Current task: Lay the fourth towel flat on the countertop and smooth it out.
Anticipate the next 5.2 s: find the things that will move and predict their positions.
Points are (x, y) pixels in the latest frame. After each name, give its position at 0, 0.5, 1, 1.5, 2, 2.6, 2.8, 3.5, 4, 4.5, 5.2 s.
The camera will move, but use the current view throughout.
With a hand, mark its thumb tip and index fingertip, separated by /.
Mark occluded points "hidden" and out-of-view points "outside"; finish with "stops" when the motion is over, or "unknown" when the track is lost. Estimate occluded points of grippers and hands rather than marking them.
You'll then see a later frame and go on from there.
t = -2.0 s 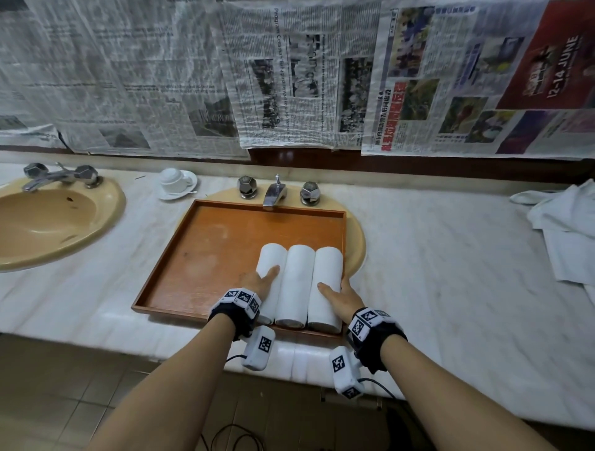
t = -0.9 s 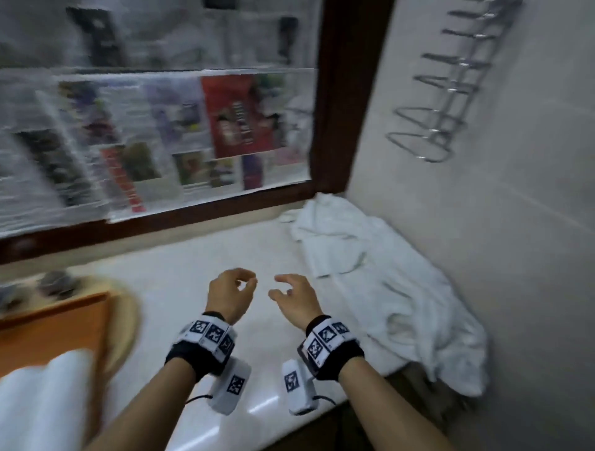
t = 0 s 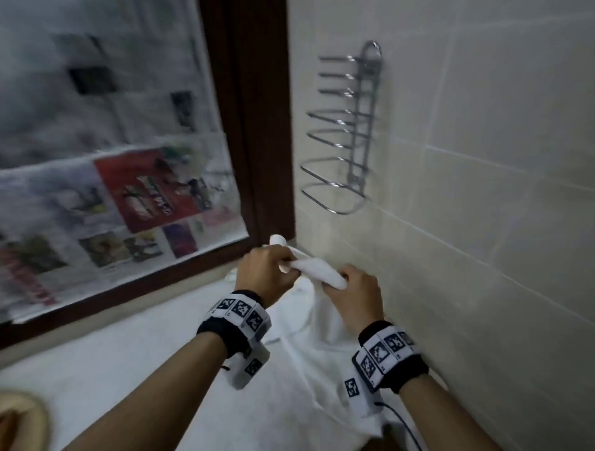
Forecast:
white hand towel: (311, 330) outside outside outside outside outside outside (169, 436) (161, 436) (154, 444) (154, 447)
left hand: (294, 270)/(293, 266) outside outside outside unknown
right hand: (321, 280)/(331, 280) (51, 138)/(33, 114) (15, 37)/(57, 41) outside/(112, 14) outside (136, 191)/(132, 200) (181, 260)/(173, 273) (197, 387)/(198, 359) (210, 403)/(216, 370) outside/(199, 426) outside/(222, 438)

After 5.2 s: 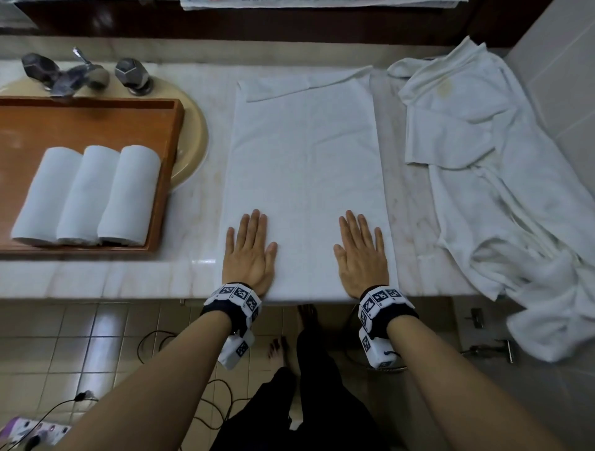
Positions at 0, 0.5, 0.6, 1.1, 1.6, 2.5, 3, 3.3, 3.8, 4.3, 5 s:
white hand towel: (307, 191) (305, 196) (305, 192) (310, 191) (309, 181) (307, 175) (307, 163) (309, 156) (302, 159) (304, 160) (306, 192)
left hand: (270, 243)/(260, 216) (256, 232)/(234, 212) (298, 217)/(286, 196) (304, 175)/(295, 157) (265, 127)/(249, 118) (298, 95)/(282, 87) (289, 84)/(278, 77) (306, 85)/(304, 73) (263, 87)/(254, 73) (262, 81)/(246, 67) (259, 160)/(246, 144)
right hand: (341, 246)/(345, 220) (351, 233)/(373, 215) (310, 224)/(320, 197) (318, 182)/(324, 159) (347, 140)/(366, 122) (316, 125)/(323, 101) (317, 105)/(325, 78) (313, 114)/(309, 76) (322, 100)/(333, 74) (332, 88)/(353, 75) (355, 168)/(372, 149)

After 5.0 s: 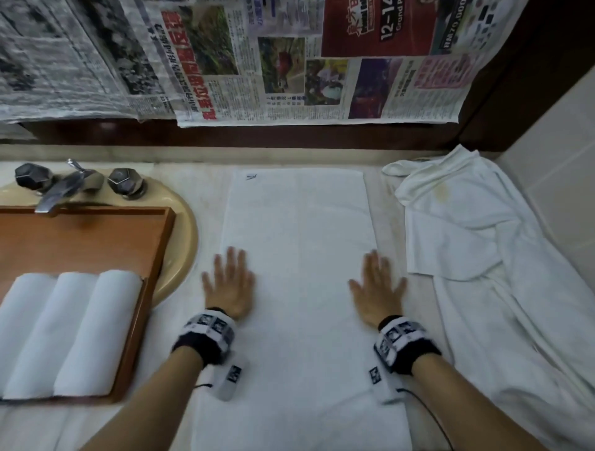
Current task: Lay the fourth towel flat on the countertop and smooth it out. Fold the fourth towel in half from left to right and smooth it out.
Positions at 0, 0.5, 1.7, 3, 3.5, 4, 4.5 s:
white hand towel: (300, 307) (299, 308) (300, 315) (299, 310) (303, 294) (306, 282) (301, 282)
left hand: (250, 273)/(238, 252) (243, 321)/(228, 296) (240, 361)/(215, 333) (292, 270)/(284, 248) (285, 242)/(279, 225) (271, 218)/(260, 205) (267, 216)/(262, 197)
right hand: (353, 279)/(371, 256) (354, 321)/(371, 294) (363, 362)/(383, 332) (302, 272)/(309, 246) (315, 245)/(322, 222) (328, 228)/(346, 206) (335, 214)/(343, 194)

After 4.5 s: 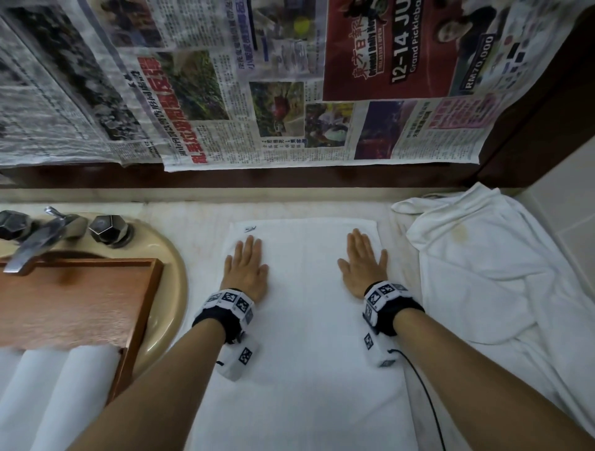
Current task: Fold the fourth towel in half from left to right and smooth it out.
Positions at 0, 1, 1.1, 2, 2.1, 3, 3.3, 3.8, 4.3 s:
white hand towel: (303, 339) (303, 359) (306, 368) (268, 359) (260, 355) (260, 351) (260, 354) (256, 353) (258, 360)
left hand: (265, 264)/(259, 241) (301, 267)/(295, 274) (346, 307)/(328, 325) (243, 303)/(242, 326) (224, 308)/(221, 335) (216, 300)/(217, 313) (210, 305)/(213, 317) (215, 305)/(216, 318) (216, 306)/(216, 321)
right hand: (341, 260)/(349, 236) (315, 224)/(311, 217) (308, 219)/(304, 217) (262, 207)/(259, 211) (247, 216)/(246, 218) (253, 224)/(253, 218) (252, 223)/(253, 218) (241, 296)/(226, 271) (258, 284)/(253, 254)

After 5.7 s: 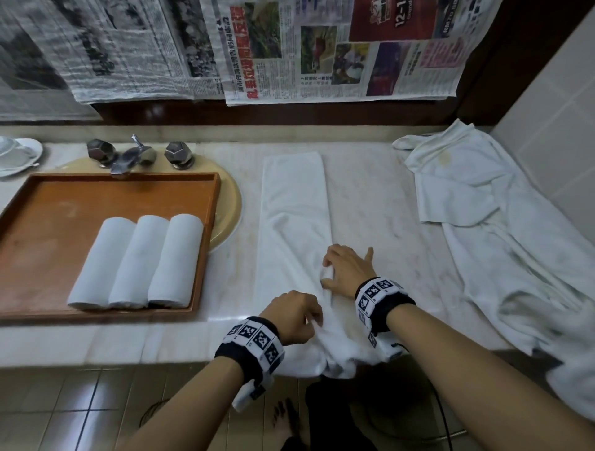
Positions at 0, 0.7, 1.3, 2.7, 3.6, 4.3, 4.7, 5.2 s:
left hand: (306, 326)/(321, 325) (268, 356)/(279, 363) (276, 360)/(257, 325) (261, 338)/(259, 349) (261, 336)/(256, 350) (256, 329)/(245, 325) (255, 311)/(242, 303) (256, 287)/(244, 282)
right hand: (322, 281)/(326, 266) (323, 298)/(326, 270) (329, 296)/(333, 289) (323, 327)/(325, 325) (322, 332)/(331, 300) (322, 323)/(320, 303) (328, 312)/(320, 299) (321, 286)/(317, 274)

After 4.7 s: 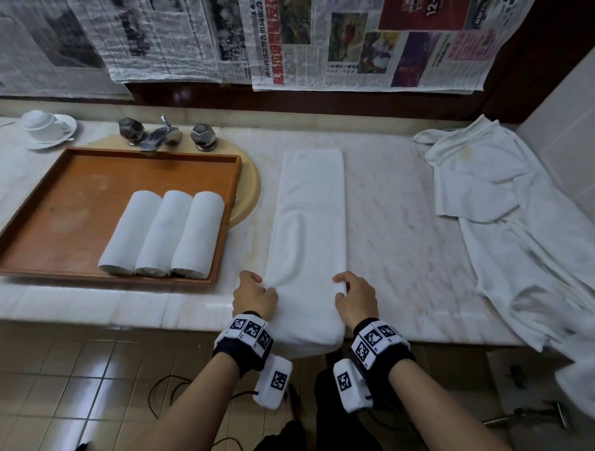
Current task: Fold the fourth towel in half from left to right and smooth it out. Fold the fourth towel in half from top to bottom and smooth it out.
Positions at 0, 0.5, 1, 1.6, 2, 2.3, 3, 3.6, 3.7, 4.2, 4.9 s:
white hand towel: (309, 253) (308, 253) (308, 246) (308, 243) (310, 236) (315, 233) (307, 224) (318, 212) (316, 217) (317, 222) (316, 230)
left hand: (270, 287)/(259, 279) (272, 264)/(261, 259) (277, 243)/(266, 240) (279, 217)/(267, 215) (281, 203)/(268, 194) (297, 196)/(274, 189) (303, 162)/(291, 153) (311, 173)/(308, 158) (310, 163)/(306, 148) (306, 192)/(297, 174) (277, 256)/(268, 234)
right hand: (340, 293)/(333, 280) (334, 268)/(331, 257) (334, 251)/(334, 239) (336, 222)/(332, 215) (336, 213)/(338, 196) (332, 213)/(335, 190) (323, 199)/(333, 181) (333, 173)/(342, 158) (336, 164)/(342, 150) (345, 201)/(355, 184) (351, 261)/(364, 238)

